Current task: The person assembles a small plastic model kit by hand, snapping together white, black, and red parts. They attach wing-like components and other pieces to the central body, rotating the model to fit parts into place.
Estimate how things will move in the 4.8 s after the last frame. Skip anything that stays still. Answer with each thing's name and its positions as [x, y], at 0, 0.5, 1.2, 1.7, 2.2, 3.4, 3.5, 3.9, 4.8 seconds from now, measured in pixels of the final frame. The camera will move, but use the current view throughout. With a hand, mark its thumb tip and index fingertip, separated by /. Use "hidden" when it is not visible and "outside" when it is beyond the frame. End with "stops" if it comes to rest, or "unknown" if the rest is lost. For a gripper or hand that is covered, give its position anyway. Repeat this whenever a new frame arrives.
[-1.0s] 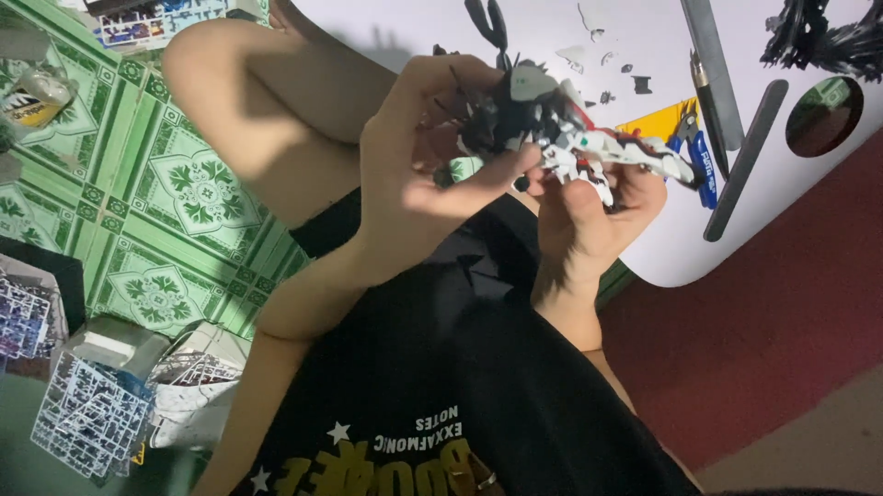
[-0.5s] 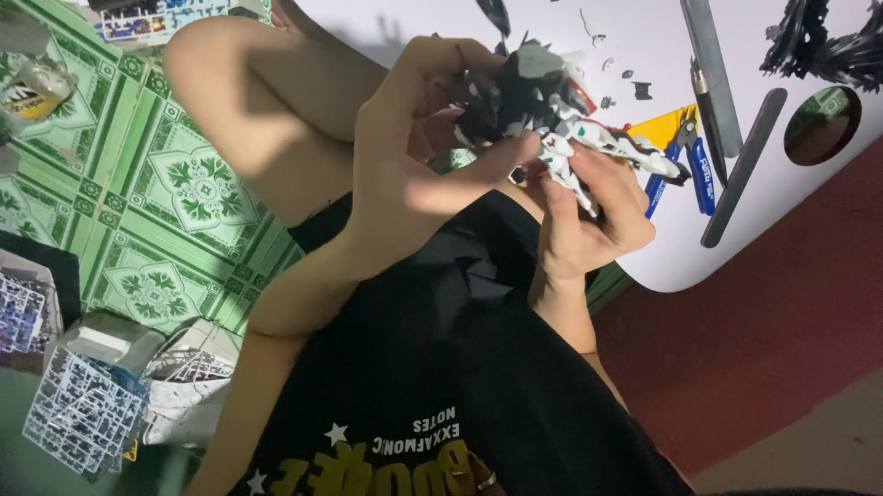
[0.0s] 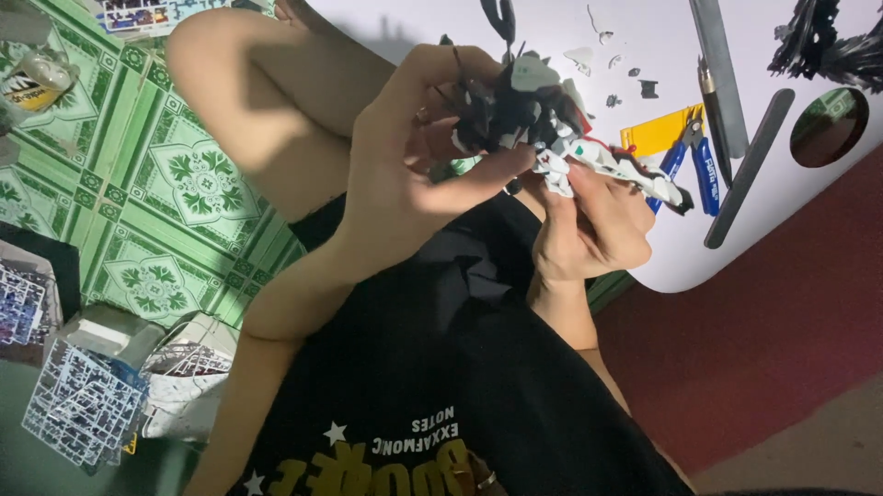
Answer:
black, white and red robot model: [538, 121] [536, 119] [527, 57] [511, 38] [496, 21] [529, 94] [495, 125] [453, 176] [486, 178]
left hand: [527, 158]/[493, 87] [531, 145]/[498, 79] [522, 75]/[520, 14] unknown
right hand: [563, 178]/[579, 168] [551, 177]/[569, 154] [555, 111]/[557, 87] [527, 70]/[569, 3] [514, 32]/outside [550, 129]/[582, 99] [527, 149]/[555, 119] [464, 192]/[502, 153] [490, 189]/[513, 157]

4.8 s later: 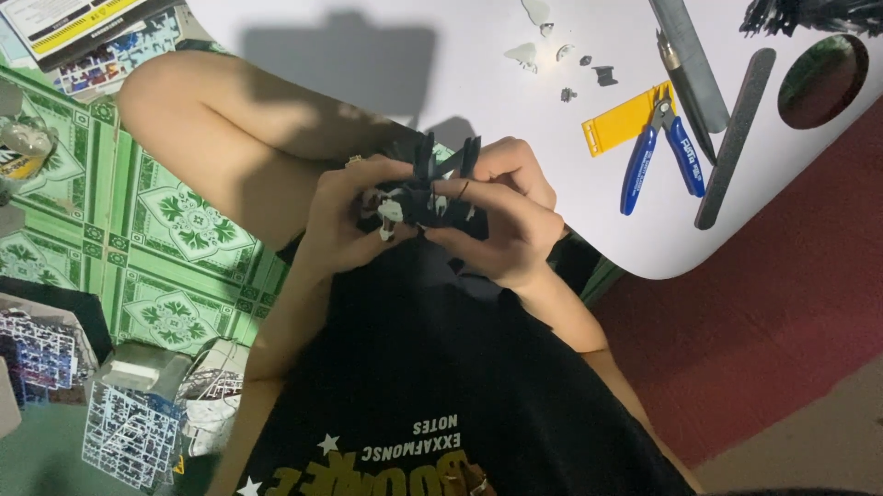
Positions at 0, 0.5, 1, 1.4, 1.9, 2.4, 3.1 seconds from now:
black, white and red robot model: [425, 207] [402, 175] [387, 161] [368, 145] [367, 139] [341, 153] [362, 124]
small gray plastic part: [567, 94] [567, 94] [567, 94] [567, 94] [567, 94] [539, 104] [494, 120]
left hand: [414, 225]/[412, 170] [392, 205]/[379, 152] [385, 193]/[373, 147] [364, 177]/[368, 135] [368, 174]/[364, 120] [357, 182]/[337, 132] [377, 164]/[353, 110]
right hand: [424, 222]/[440, 188] [558, 74]/[546, 68] [525, 80]/[523, 78] [531, 82]/[530, 76] [588, 104]/[587, 89] [568, 63]/[576, 46] [481, 123]/[483, 119]

